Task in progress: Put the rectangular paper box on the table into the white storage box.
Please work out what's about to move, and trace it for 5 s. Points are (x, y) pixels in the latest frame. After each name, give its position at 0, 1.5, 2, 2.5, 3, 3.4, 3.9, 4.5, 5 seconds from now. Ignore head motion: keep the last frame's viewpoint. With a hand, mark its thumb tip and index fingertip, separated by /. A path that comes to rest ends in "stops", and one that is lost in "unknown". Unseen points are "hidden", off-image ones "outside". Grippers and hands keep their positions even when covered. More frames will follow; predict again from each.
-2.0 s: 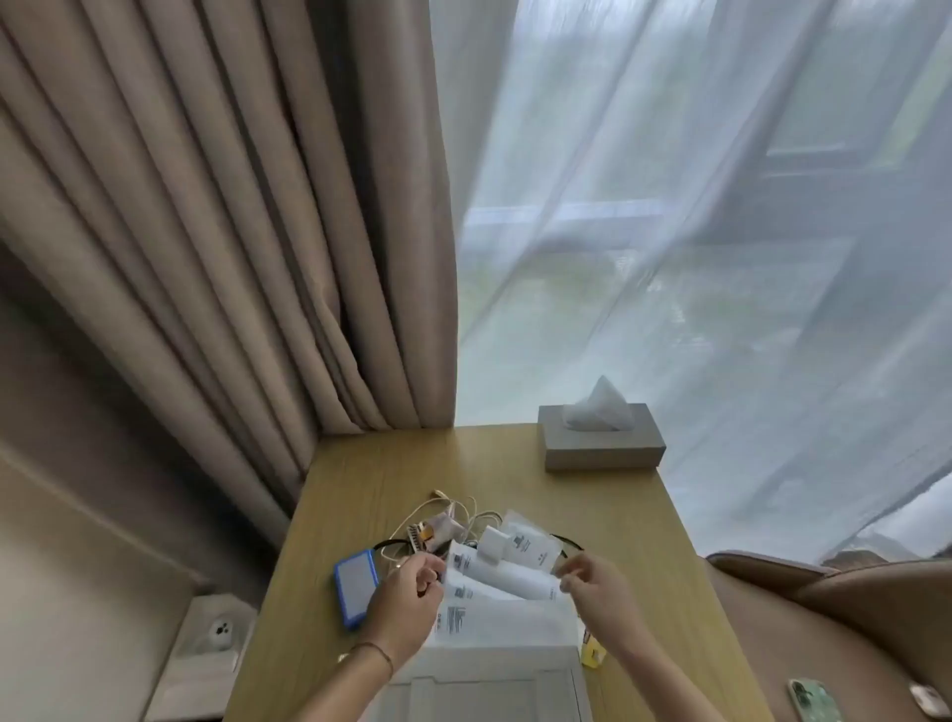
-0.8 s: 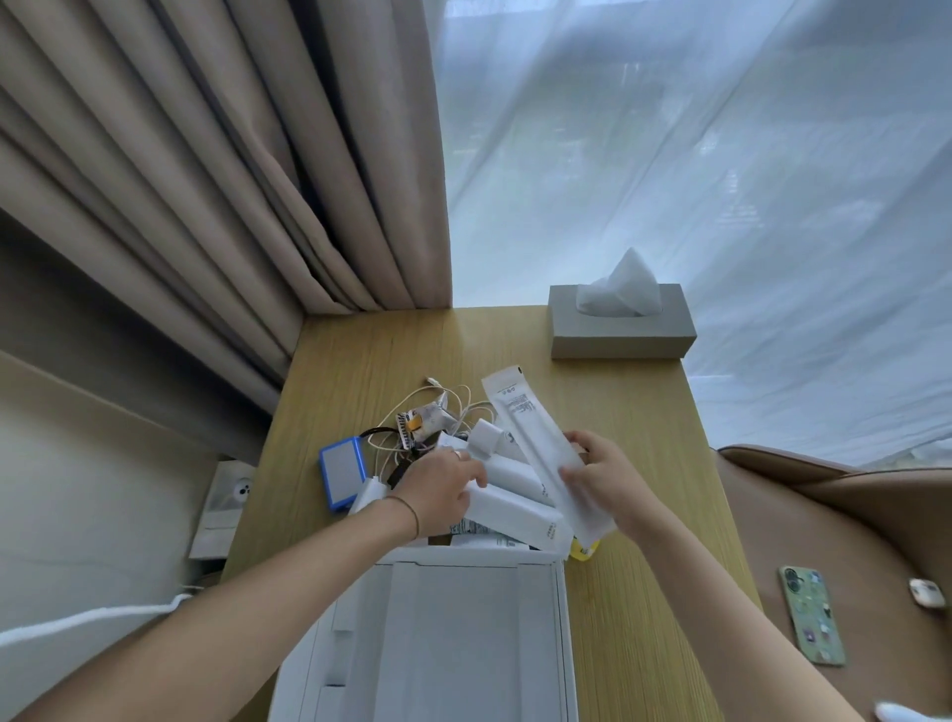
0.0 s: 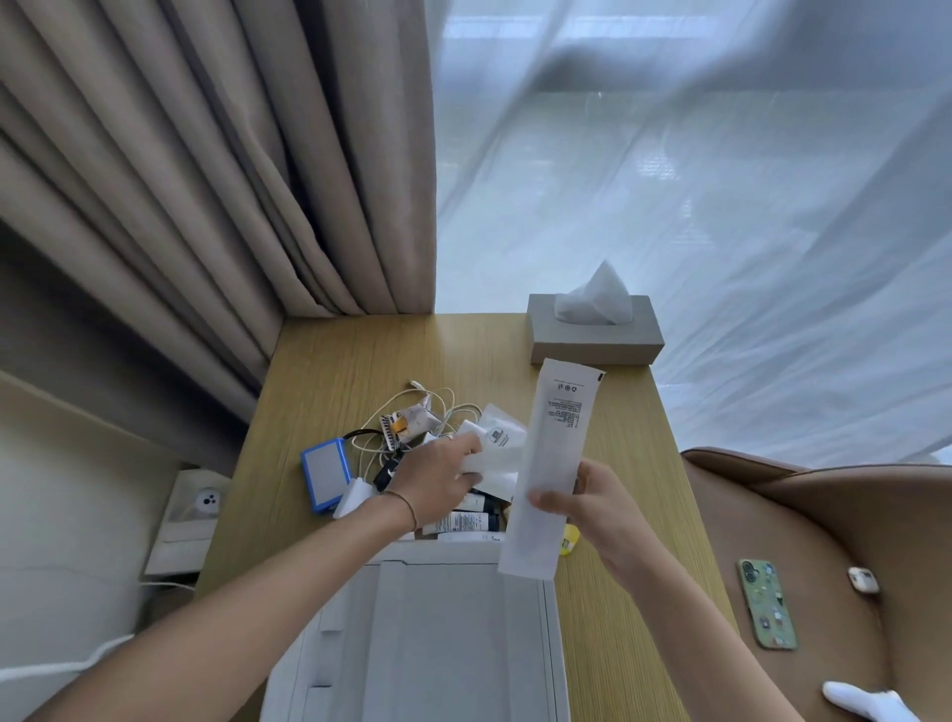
long white packet with printed text: (549, 469) (421, 666) (422, 648) (423, 629) stops
long white packet with QR code: (494, 462) (316, 608) (418, 670) (470, 654) stops
long white sealed packet: (498, 485) (498, 485) (498, 485) (498, 485) (498, 485) (498, 485) (498, 485) (543, 436) (641, 471)
small white sachet: (503, 423) (503, 423) (503, 423) (503, 423) (503, 423) (503, 423) (503, 423) (536, 437) (562, 447)
left hand: (478, 472)/(475, 457) (293, 634)/(312, 617) (414, 672)/(410, 666) (469, 656)/(454, 655) (445, 648)/(438, 637) (415, 578)/(421, 578) (416, 524)/(430, 523) (461, 481)/(476, 484) (559, 454)/(561, 412)
right hand: (529, 500)/(525, 476) (417, 660)/(439, 663) (482, 629)/(489, 642) (500, 645)/(496, 657) (503, 592)/(498, 610) (509, 482)/(498, 485) (493, 474)/(480, 456) (529, 419)/(526, 433) (642, 438)/(625, 457)

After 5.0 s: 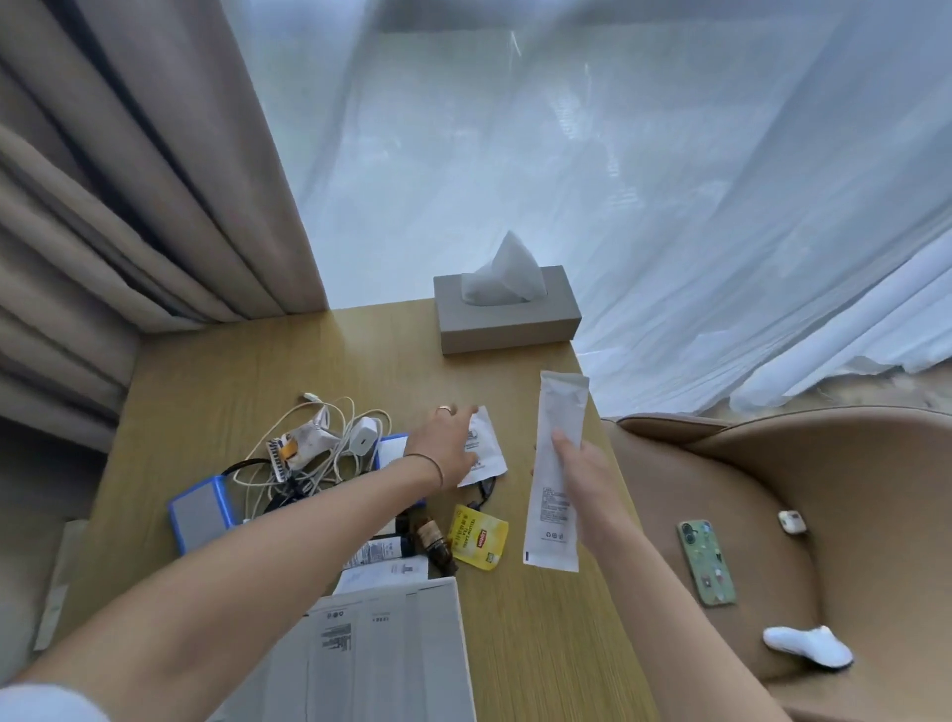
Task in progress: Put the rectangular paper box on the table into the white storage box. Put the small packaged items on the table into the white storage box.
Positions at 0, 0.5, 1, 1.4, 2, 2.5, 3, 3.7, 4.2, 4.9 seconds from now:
long white sealed packet: (556, 470) (554, 490) (497, 562) (380, 698) (395, 721) outside (421, 709) stops
small white sachet: (479, 447) (480, 445) (430, 435) (280, 534) (211, 702) outside outside outside stops
yellow tea bag packet: (478, 537) (478, 537) (478, 537) (478, 537) (478, 537) (478, 537) (478, 537) (478, 537) (461, 528) (385, 484)
left hand: (475, 456)/(474, 407) (482, 439)/(480, 398) (429, 438)/(399, 442) (267, 555)/(237, 513) (196, 718)/(178, 698) outside/(267, 719) outside (353, 711)/(366, 686) (325, 632)/(339, 626) (279, 470)/(295, 462)
right hand: (555, 431)/(539, 455) (548, 449)/(532, 470) (484, 528)/(470, 518) (374, 717)/(356, 669) (394, 706)/(397, 693) (422, 703)/(431, 698) (398, 697)/outside (471, 536)/(463, 536) (469, 546)/(470, 499) (381, 475)/(383, 488)

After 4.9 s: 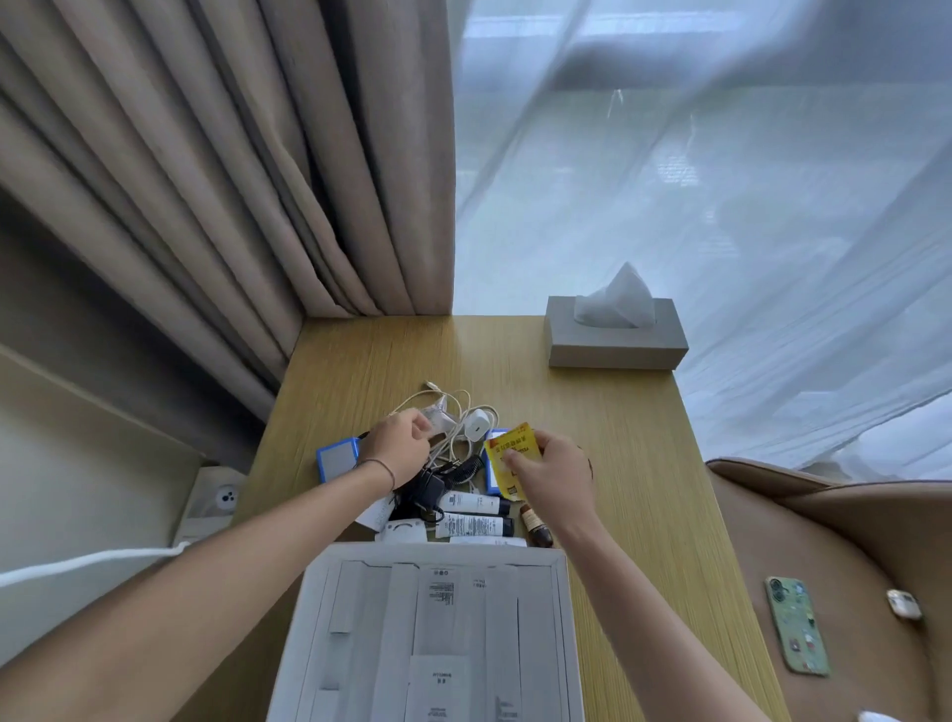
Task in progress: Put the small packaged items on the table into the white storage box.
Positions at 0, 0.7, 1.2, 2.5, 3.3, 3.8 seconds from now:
yellow tea bag packet: (513, 460) (485, 513) (448, 611) (441, 617) stops
pale pink packet with striped edge: (434, 418) (437, 415) (377, 401) (473, 718) outside outside
white tube with logo and black cap: (473, 503) (473, 503) (473, 503) (473, 503) (473, 503) (453, 503)
left hand: (417, 437)/(428, 434) (428, 424)/(426, 400) (378, 410)/(372, 394) (473, 711)/(469, 667) (467, 617)/(477, 599) (413, 481)/(424, 476)
right hand: (510, 451)/(509, 463) (477, 503)/(478, 500) (455, 591)/(438, 590) (507, 591)/(498, 606) (503, 513)/(482, 517) (482, 497)/(473, 497)

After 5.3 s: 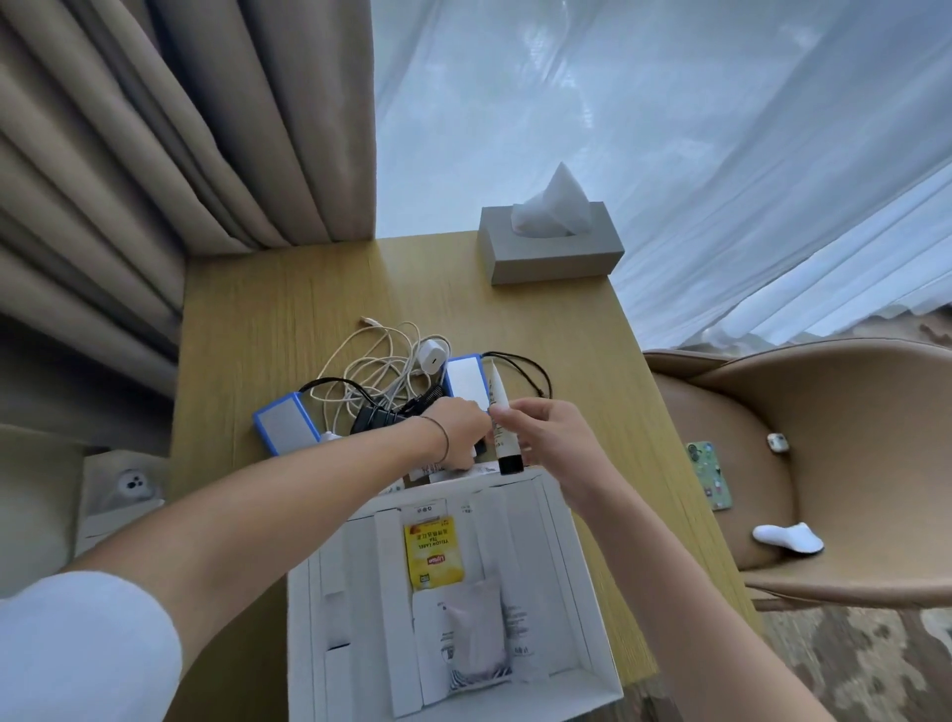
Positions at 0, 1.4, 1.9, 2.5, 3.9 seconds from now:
white tube with logo and black cap: (503, 421) (420, 584) (417, 554) stops
white tube with dense text and black cap: hidden (408, 539) (444, 560) (451, 548) (450, 549)
small brown bottle with tan label: (509, 447) (509, 447) (509, 447) (509, 447) (511, 391)
left hand: (465, 453)/(466, 450) (377, 587)/(383, 563) (450, 580)/(439, 575) (452, 565)/(449, 560) (420, 392)/(433, 385)
right hand: (491, 408)/(484, 421) (401, 551)/(423, 552) (474, 523)/(469, 539) (490, 513)/(475, 519) (501, 376)/(500, 388)

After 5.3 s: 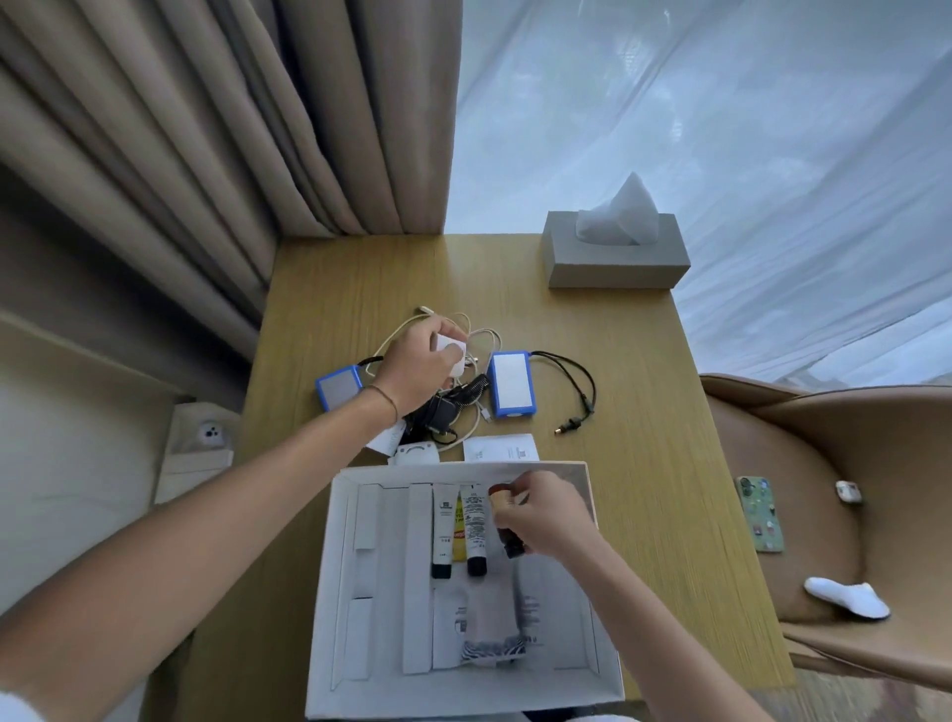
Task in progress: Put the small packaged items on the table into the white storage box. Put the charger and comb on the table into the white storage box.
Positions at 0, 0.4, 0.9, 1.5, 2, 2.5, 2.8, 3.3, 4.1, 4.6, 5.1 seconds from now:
small white charger: (449, 354) (423, 470) hidden hidden (394, 647) stops
large white charger: (387, 438) (387, 438) (387, 438) (387, 438) (387, 438) (363, 433) (370, 443) (456, 381) (436, 473) (379, 563) (387, 601)
white rounded square gadget: (415, 456) (415, 456) (415, 456) (415, 456) (415, 456) (415, 456) (415, 456) (415, 456) (395, 432) (318, 439) (310, 491)
left hand: (452, 348)/(461, 344) (430, 479)/(443, 449) (390, 603)/(389, 596) (397, 614)/(394, 613) (381, 463)/(393, 464) (311, 422)/(321, 423) (301, 408)/(313, 408) (398, 432)/(403, 427) (403, 454)/(387, 445) (336, 446)/(331, 446) (312, 472)/(319, 490)
right hand: (500, 504)/(502, 513) (505, 500)/(506, 510) (505, 505)/(507, 524) (469, 502)/(462, 505) (420, 424)/(408, 430) (362, 433)/(370, 399) (353, 424)/(366, 387) (459, 346)/(444, 372) (420, 468)/(417, 432) (385, 559)/(363, 539) (390, 589)/(372, 583)

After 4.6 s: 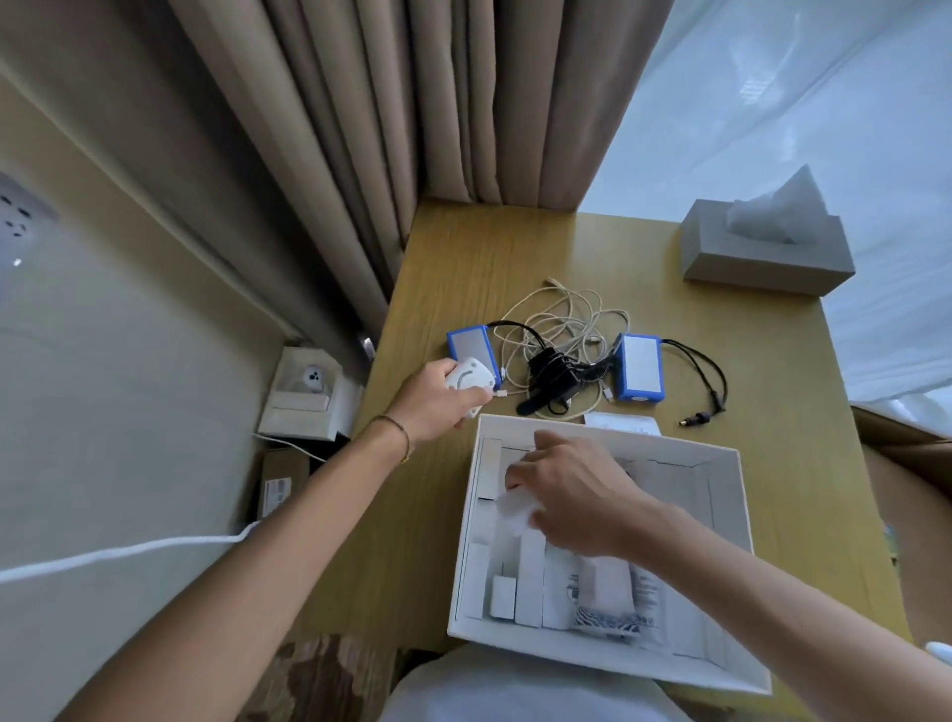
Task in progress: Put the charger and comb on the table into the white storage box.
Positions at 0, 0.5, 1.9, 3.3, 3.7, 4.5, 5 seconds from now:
large white charger: (516, 509) (506, 550) (506, 539) stops
white rounded square gadget: (472, 381) (462, 427) (516, 468) stops
small white sachet: (622, 424) (622, 424) (622, 424) (620, 435) (637, 409) (723, 398) (721, 418)
small brown bottle with black cap: hidden hidden hidden hidden (612, 439) (633, 442) (641, 371)
left hand: (488, 390)/(479, 390) (469, 409)/(468, 428) (478, 427)/(481, 414) (531, 361)/(538, 363) (524, 348)/(532, 351) (619, 448)/(624, 431) (645, 381)/(650, 370)
right hand: (526, 506)/(504, 483) (511, 539)/(494, 530) (509, 467)/(523, 483) (616, 437)/(592, 403) (618, 402)/(623, 398) (731, 376)/(744, 357) (716, 413)/(710, 380)

